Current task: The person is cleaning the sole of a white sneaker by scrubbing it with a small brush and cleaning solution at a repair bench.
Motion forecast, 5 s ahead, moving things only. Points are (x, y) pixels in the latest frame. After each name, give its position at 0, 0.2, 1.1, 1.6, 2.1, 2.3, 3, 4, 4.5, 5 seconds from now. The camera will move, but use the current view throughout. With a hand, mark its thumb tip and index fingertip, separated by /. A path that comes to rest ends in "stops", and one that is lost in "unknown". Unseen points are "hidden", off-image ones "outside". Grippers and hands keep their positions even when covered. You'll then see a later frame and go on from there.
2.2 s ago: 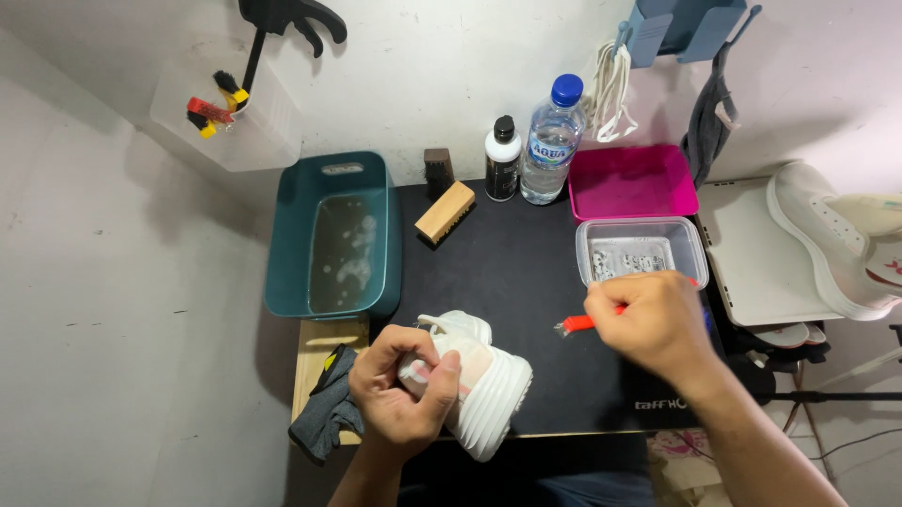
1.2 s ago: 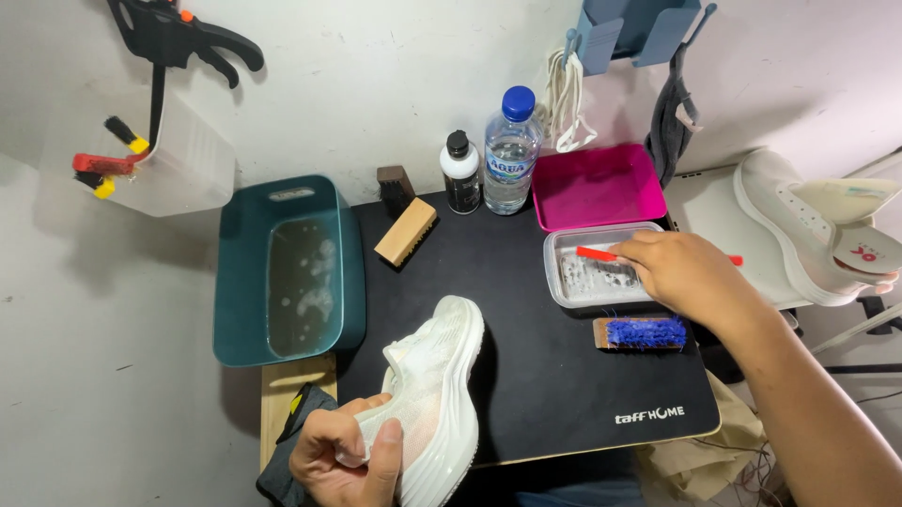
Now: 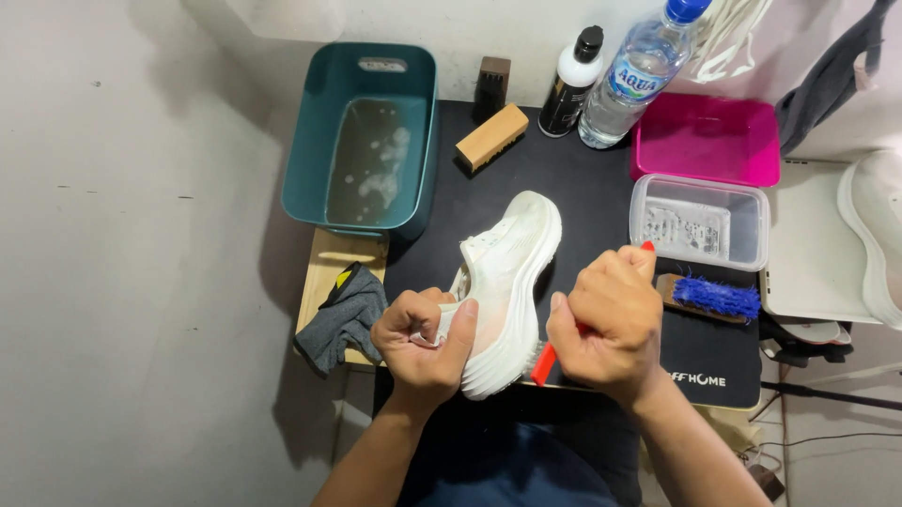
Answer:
white sneaker with pink tint: (505, 289) (504, 281) (513, 280) (528, 280) (528, 277) (522, 277) (487, 280) (466, 276) stops
small red-handled brush: (592, 310) (586, 289) (566, 319) (640, 319) (616, 323) (593, 334) (536, 306) (534, 290) (514, 310) (523, 302)
left hand: (472, 301)/(425, 346) (469, 301)/(420, 345) (488, 312)/(442, 346) (523, 305)/(486, 347) (524, 304)/(487, 348) (515, 308)/(475, 349) (445, 317)/(403, 359) (404, 308)/(372, 341) (410, 317)/(376, 348) (409, 316)/(376, 349)
right hand: (562, 276)/(590, 327) (555, 268)/(580, 315) (528, 293)/(566, 335) (585, 303)/(607, 358) (582, 296)/(604, 353) (555, 311)/(589, 357) (514, 289)/(542, 326) (518, 283)/(536, 316) (492, 292)/(514, 328) (495, 286)/(516, 322)

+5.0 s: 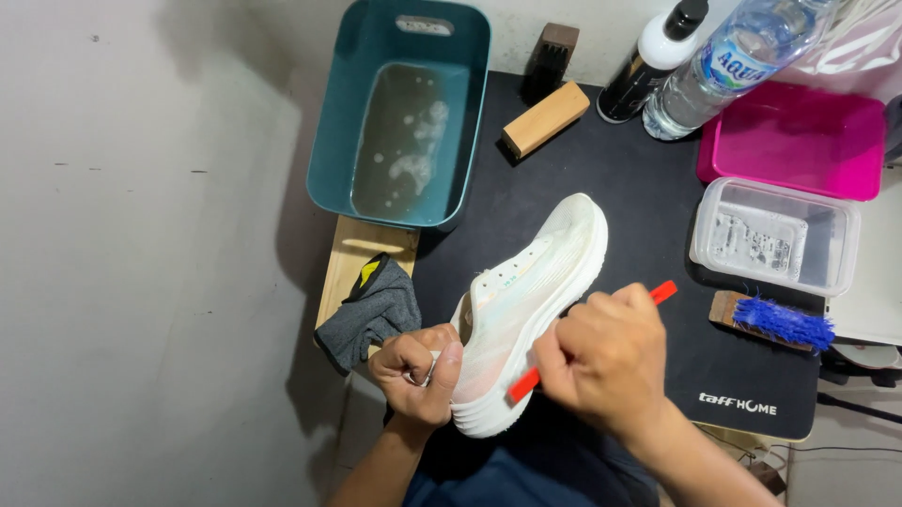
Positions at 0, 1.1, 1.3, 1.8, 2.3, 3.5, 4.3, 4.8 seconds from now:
white sneaker with pink tint: (527, 307) (531, 307) (529, 311) (520, 304) (520, 302) (485, 309) (487, 323) (488, 322)
small red-handled brush: (592, 341) (585, 349) (581, 367) (600, 337) (585, 350) (568, 342) (563, 347) (535, 386)
left hand: (457, 343)/(419, 380) (468, 348)/(429, 386) (463, 346)/(424, 383) (448, 339)/(415, 376) (445, 338)/(413, 373) (482, 401)/(428, 325) (482, 416)/(449, 326) (477, 417)/(450, 324)
right hand: (557, 318)/(582, 364) (555, 326)/(582, 371) (560, 331)/(592, 379) (580, 322)/(602, 363) (570, 321)/(594, 363) (568, 344)/(558, 328) (577, 343)/(532, 327) (542, 381)/(499, 365)

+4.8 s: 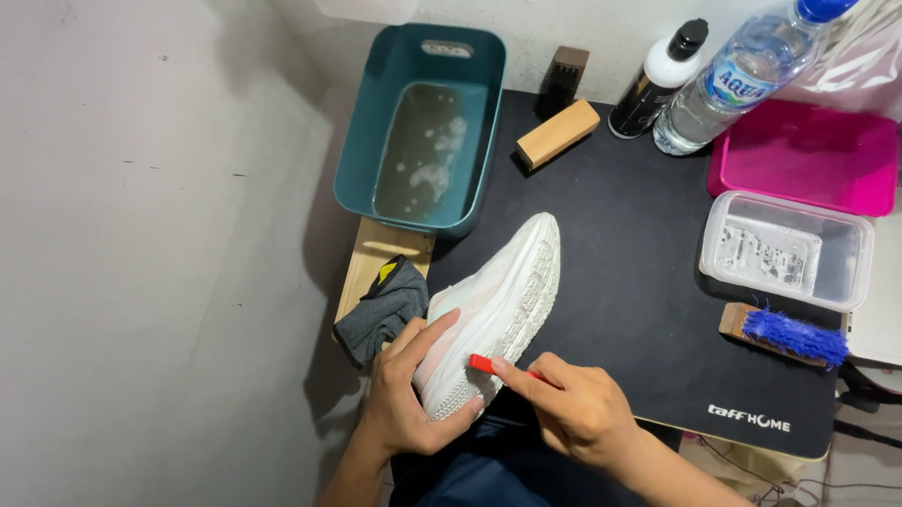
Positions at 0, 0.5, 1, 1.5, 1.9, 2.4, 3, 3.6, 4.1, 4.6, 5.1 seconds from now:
white sneaker with pink tint: (493, 313) (493, 313) (495, 316) (495, 315) (495, 314) (494, 317) (515, 325) (531, 328) stops
small red-handled brush: (537, 377) (565, 344) (545, 377) (551, 355) (548, 369) (580, 334) (562, 391) (553, 405) (591, 366) (575, 369) (586, 373)
left hand: (479, 401)/(458, 313) (483, 404)/(460, 314) (486, 407)/(464, 316) (483, 403)/(463, 311) (486, 407)/(463, 313) (487, 414)/(466, 317) (484, 421)/(468, 321) (440, 398)/(483, 322) (419, 402)/(476, 323) (422, 403)/(474, 320) (431, 402)/(475, 315)
right hand: (544, 374)/(503, 355) (568, 353)/(526, 332) (551, 368)/(514, 351) (556, 358)/(519, 339) (558, 363)/(521, 344) (590, 344)/(544, 322) (576, 387)/(527, 370) (546, 403)/(502, 395) (561, 378)/(522, 365) (554, 381)/(515, 371) (561, 375)/(520, 368)

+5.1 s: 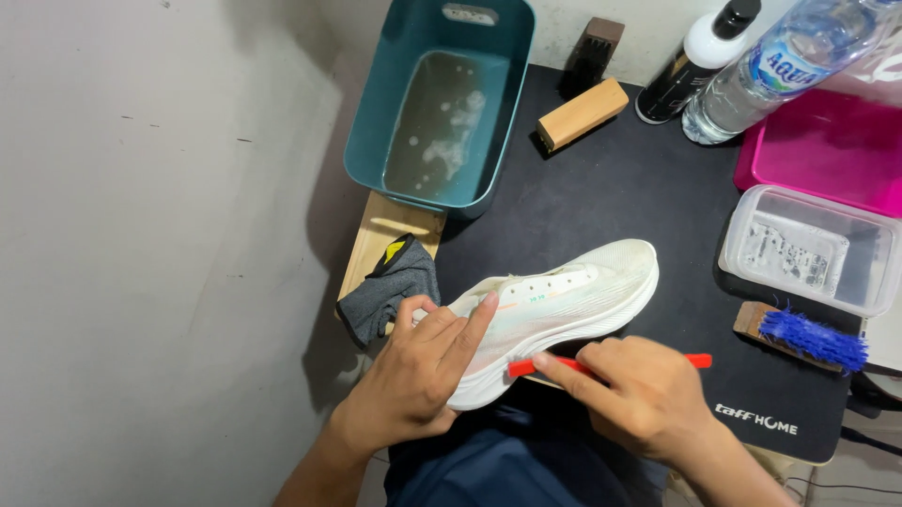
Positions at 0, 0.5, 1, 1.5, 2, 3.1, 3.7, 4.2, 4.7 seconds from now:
white sneaker with pink tint: (543, 314) (542, 315) (550, 306) (573, 309) (576, 310) (574, 299) (570, 287) (551, 291) (551, 291)
small red-handled brush: (606, 365) (615, 362) (652, 360) (678, 355) (692, 356) (673, 344) (675, 304) (664, 309) (664, 309)
gray and yellow cloth: (388, 287) (388, 287) (388, 287) (388, 287) (388, 287) (388, 287) (388, 287) (410, 291) (422, 390)
left hand: (438, 385)/(492, 299) (441, 387)/(491, 298) (484, 388)/(491, 301) (530, 400)/(531, 297) (533, 396)/(539, 305) (531, 395)/(503, 309) (567, 380)/(513, 312) (419, 310)/(388, 270) (435, 428)/(424, 388)
right hand: (579, 365)/(536, 356) (600, 359)/(552, 348) (664, 362)/(640, 331) (675, 360)/(655, 326) (699, 356)/(666, 345) (691, 344)/(680, 348) (670, 314)/(663, 268) (645, 320)/(650, 298) (545, 463)/(564, 385)

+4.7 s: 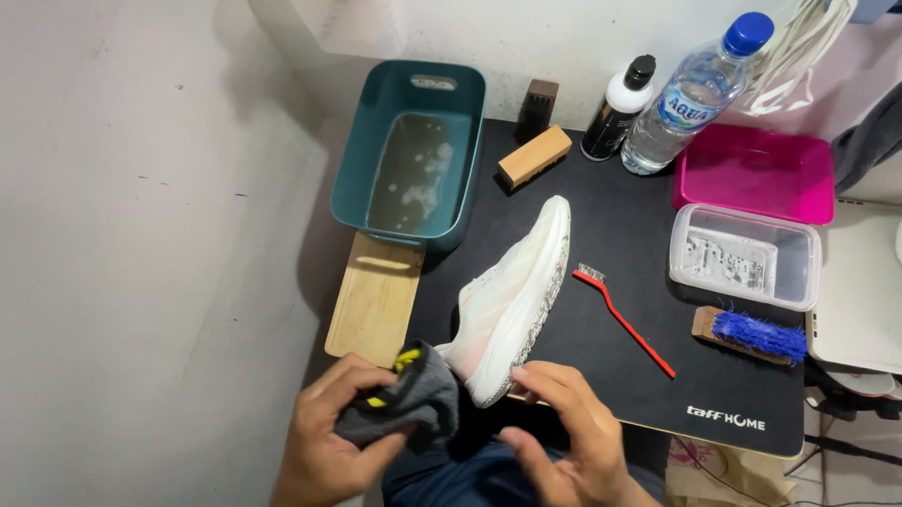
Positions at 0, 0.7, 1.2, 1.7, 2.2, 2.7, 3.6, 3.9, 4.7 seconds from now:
white sneaker with pink tint: (513, 301) (508, 289) (519, 278) (517, 283) (525, 281) (542, 283) (501, 284) (494, 287) (497, 280)
gray and yellow cloth: (404, 400) (532, 289) (517, 335) (522, 412) (551, 321) (506, 409) (542, 403) (486, 438) (454, 359)
left hand: (414, 424)/(402, 385) (528, 398)/(471, 298) (514, 371)/(476, 300) (503, 370)/(468, 307) (517, 372)/(478, 317) (480, 347)/(496, 324) (478, 394)/(442, 338) (472, 439)/(472, 412) (457, 382)/(452, 349)
right hand: (510, 439)/(523, 370) (538, 335)/(541, 317) (525, 374)/(522, 362) (524, 421)/(521, 428) (542, 363)/(556, 333) (516, 446)/(504, 423) (535, 424)/(553, 415) (513, 470)/(518, 452) (495, 371)/(482, 321)

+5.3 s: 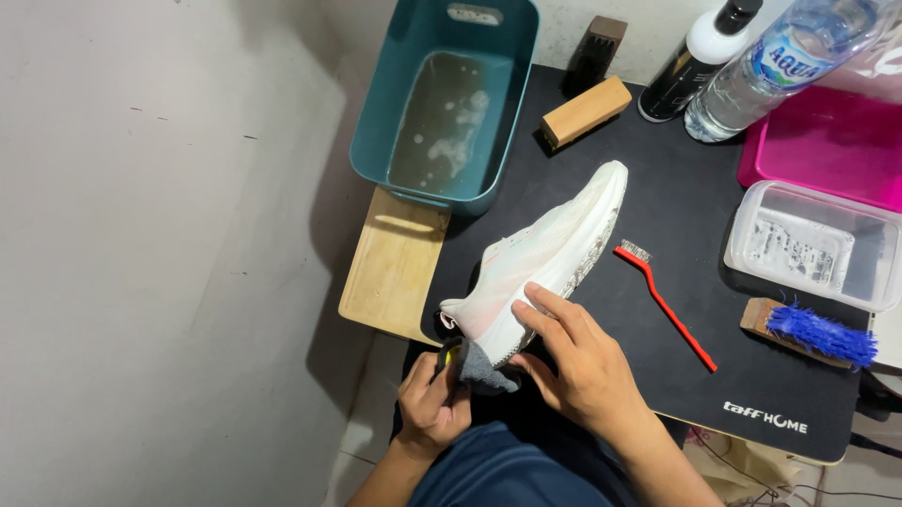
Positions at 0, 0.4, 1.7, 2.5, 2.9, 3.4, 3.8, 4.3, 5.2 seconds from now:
white sneaker with pink tint: (538, 265) (540, 265) (550, 261) (546, 259) (549, 255) (545, 255) (543, 259) (544, 262) (559, 260)
gray and yellow cloth: (472, 368) (491, 396) (509, 355) (459, 360) (491, 336) (478, 354) (376, 348) (399, 246) (423, 256)
left hand: (452, 372)/(462, 352) (468, 391)/(480, 372) (501, 360)/(512, 349) (452, 361)/(460, 342) (501, 343)/(505, 327) (484, 364)/(487, 352) (369, 328)/(361, 318) (430, 272)/(409, 225) (524, 359)/(484, 273)
right hand: (515, 350)/(519, 308) (513, 351)/(520, 307) (527, 346)/(525, 305) (514, 349)/(521, 304) (522, 345)/(522, 302) (518, 343)/(520, 301) (511, 346)/(520, 303) (511, 348)/(520, 304) (633, 322)/(659, 291)

